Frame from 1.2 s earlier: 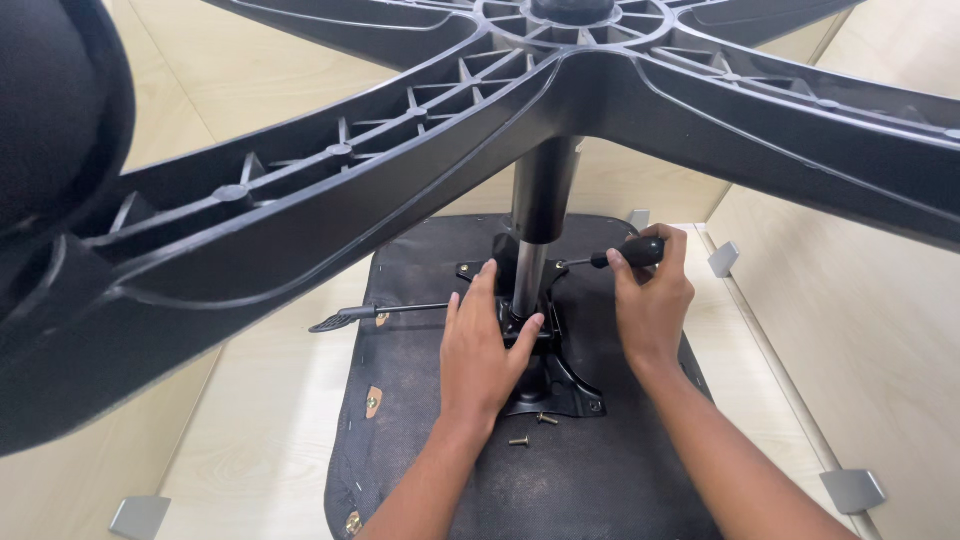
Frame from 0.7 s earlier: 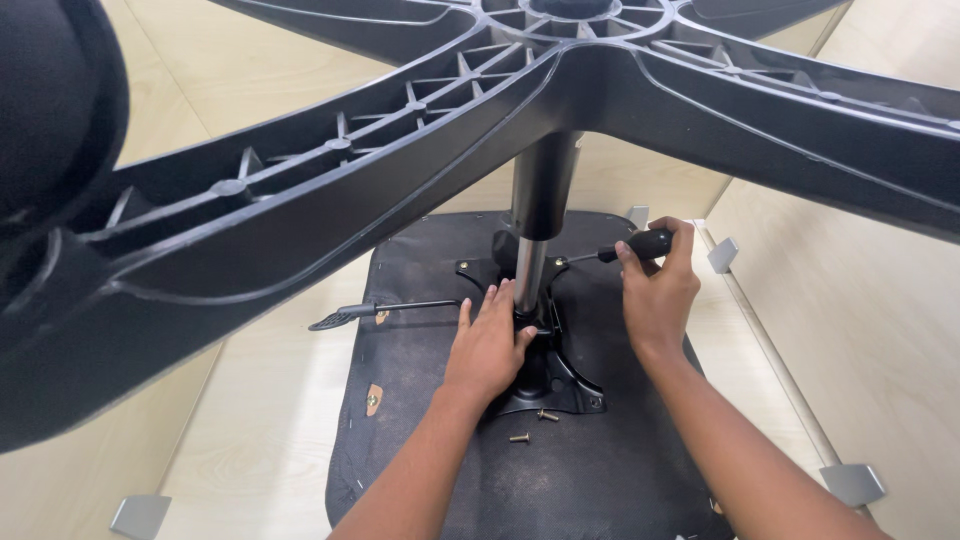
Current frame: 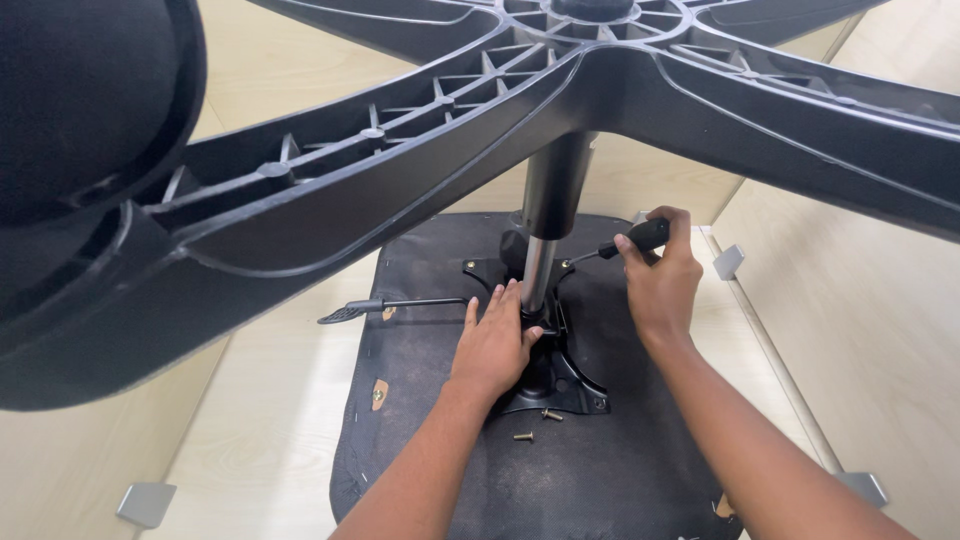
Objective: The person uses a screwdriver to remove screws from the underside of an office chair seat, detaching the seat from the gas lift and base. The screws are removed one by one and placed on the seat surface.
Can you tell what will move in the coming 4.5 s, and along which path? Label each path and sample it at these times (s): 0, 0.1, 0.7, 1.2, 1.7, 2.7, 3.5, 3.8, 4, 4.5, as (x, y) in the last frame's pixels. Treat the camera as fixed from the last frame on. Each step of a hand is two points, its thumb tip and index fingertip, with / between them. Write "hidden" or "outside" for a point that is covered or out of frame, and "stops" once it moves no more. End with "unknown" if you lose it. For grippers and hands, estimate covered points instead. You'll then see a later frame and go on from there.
black-handled screwdriver: (624, 243) (619, 239) (599, 218) (606, 209) stops
left hand: (539, 330)/(515, 282) (537, 331)/(517, 282) (518, 365)/(498, 321) stops
right hand: (620, 236)/(653, 219) (611, 232)/(640, 213) (589, 200)/(608, 186) (606, 186)/(617, 164) (610, 178)/(629, 151) (607, 181)/(620, 158) (617, 179)/(625, 150) (624, 184)/(642, 151) (612, 186)/(635, 160) (614, 188)/(634, 165)

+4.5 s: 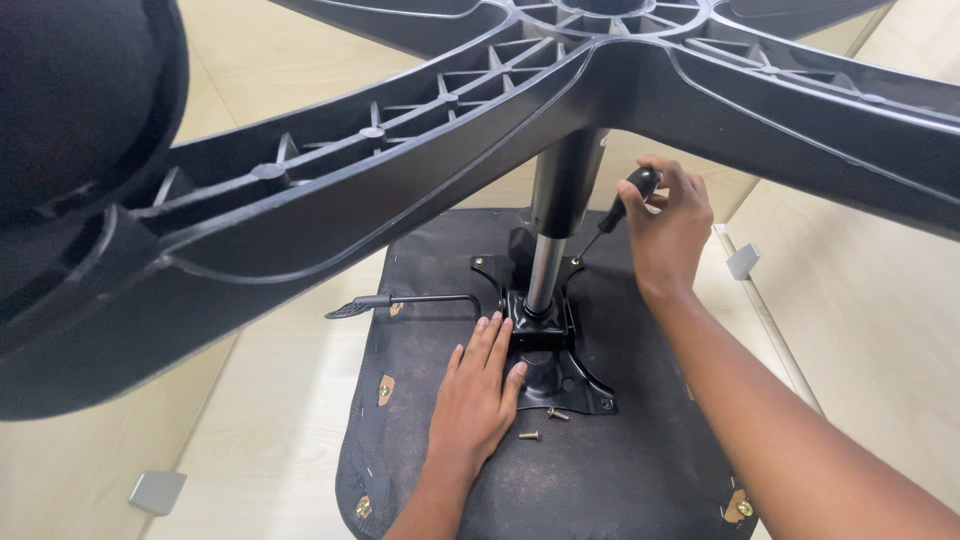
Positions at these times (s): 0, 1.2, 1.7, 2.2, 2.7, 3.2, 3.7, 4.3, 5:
right hand: (625, 188)/(645, 164) (627, 171)/(639, 148) (620, 178)/(635, 154) (617, 182)/(636, 159) (613, 183)/(629, 155) (620, 180)/(632, 156) (619, 174)/(628, 148) (627, 182)/(640, 149) (614, 181)/(630, 161)

